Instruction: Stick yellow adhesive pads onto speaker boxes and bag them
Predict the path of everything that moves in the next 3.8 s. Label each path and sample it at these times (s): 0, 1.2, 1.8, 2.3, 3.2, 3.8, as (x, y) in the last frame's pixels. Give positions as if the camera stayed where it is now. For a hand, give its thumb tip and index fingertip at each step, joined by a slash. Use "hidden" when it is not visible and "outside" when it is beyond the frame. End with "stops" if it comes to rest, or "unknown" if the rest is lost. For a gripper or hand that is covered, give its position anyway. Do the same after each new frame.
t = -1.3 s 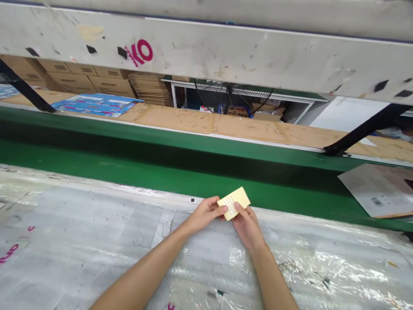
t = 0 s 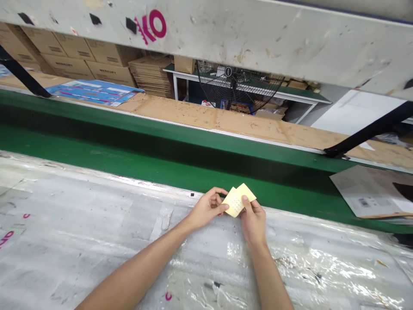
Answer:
yellow sticker sheet: (238, 200) (239, 209) (237, 212) (233, 203) (234, 209) (233, 206)
left hand: (231, 206)/(228, 195) (234, 215)/(225, 217) (230, 221)/(226, 220) (226, 202)/(230, 202) (233, 213)/(235, 213) (234, 211)/(232, 202)
right hand: (244, 195)/(240, 191) (256, 195)/(251, 194) (246, 198)/(241, 197) (236, 201)/(238, 199) (241, 200)/(240, 207) (241, 198)/(238, 200)

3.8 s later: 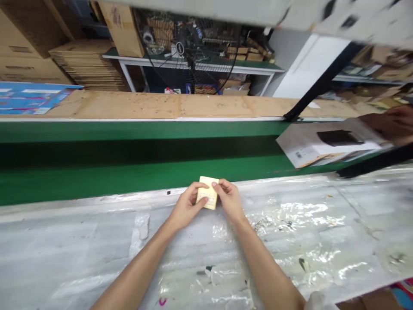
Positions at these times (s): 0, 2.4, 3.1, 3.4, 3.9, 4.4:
yellow sticker sheet: (208, 192) hidden hidden hidden hidden (97, 237)

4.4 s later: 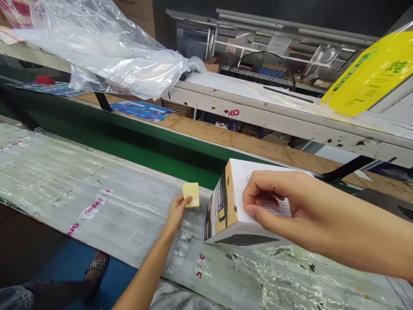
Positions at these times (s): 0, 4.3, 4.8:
right hand: (255, 208)/(257, 219) (283, 184)/(282, 181) (323, 190)/(338, 189)

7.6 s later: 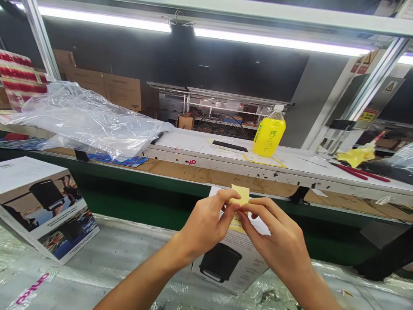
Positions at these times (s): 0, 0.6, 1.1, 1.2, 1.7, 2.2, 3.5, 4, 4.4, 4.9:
yellow sticker sheet: (239, 202) (196, 197) (192, 214) (192, 214) (193, 217) (167, 244) (114, 122) (121, 124) (165, 165) outside
white speaker box: (229, 254) (229, 254) (220, 230) (220, 230) (222, 233) (257, 269) stops
clear plastic bag: hidden hidden hidden hidden hidden hidden (170, 121) (253, 65) (307, 221) outside
left hand: (235, 206)/(239, 199) (194, 192)/(189, 192) (191, 209)/(188, 209) (191, 208)/(188, 209) (190, 212)/(188, 205) (172, 228)/(168, 232) (116, 106)/(113, 111) (128, 100)/(132, 111) unknown
right hand: (244, 213)/(240, 210) (216, 209)/(215, 215) (214, 221)/(213, 225) (213, 219)/(213, 224) (213, 222)/(212, 224) (195, 184)/(197, 189) (215, 108)/(210, 110) (378, 4)/(350, 42) outside outside

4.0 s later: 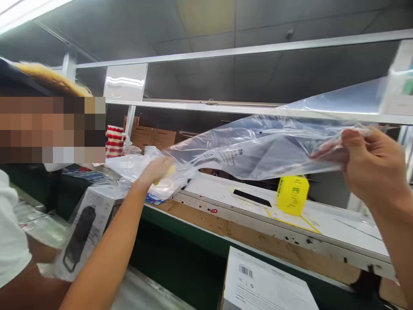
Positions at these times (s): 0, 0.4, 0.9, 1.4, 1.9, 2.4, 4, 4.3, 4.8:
yellow sticker sheet: (166, 173) (197, 215) hidden outside outside outside hidden outside outside
clear plastic bag: (265, 146) outside hidden hidden hidden hidden hidden hidden outside
right hand: (341, 129)/(335, 141) outside unknown

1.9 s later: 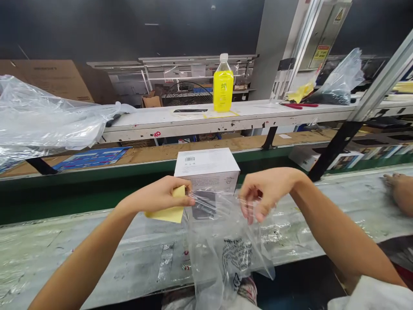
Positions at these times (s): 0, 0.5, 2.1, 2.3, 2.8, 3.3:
yellow sticker sheet: (168, 209) (129, 210) (239, 281) (198, 233) (150, 231) (167, 170)
clear plastic bag: (226, 241) (204, 232) (237, 286) (215, 272) (215, 242) (196, 217)
left hand: (198, 206)/(189, 207) (154, 192)/(158, 196) outside/(288, 282) (223, 236)/(216, 230) (174, 221)/(177, 216) (178, 155)/(174, 158)
right hand: (247, 216)/(247, 215) (284, 202)/(284, 203) (342, 293)/(306, 299) (297, 249)/(283, 260) (246, 184)/(244, 195) (229, 154)/(236, 163)

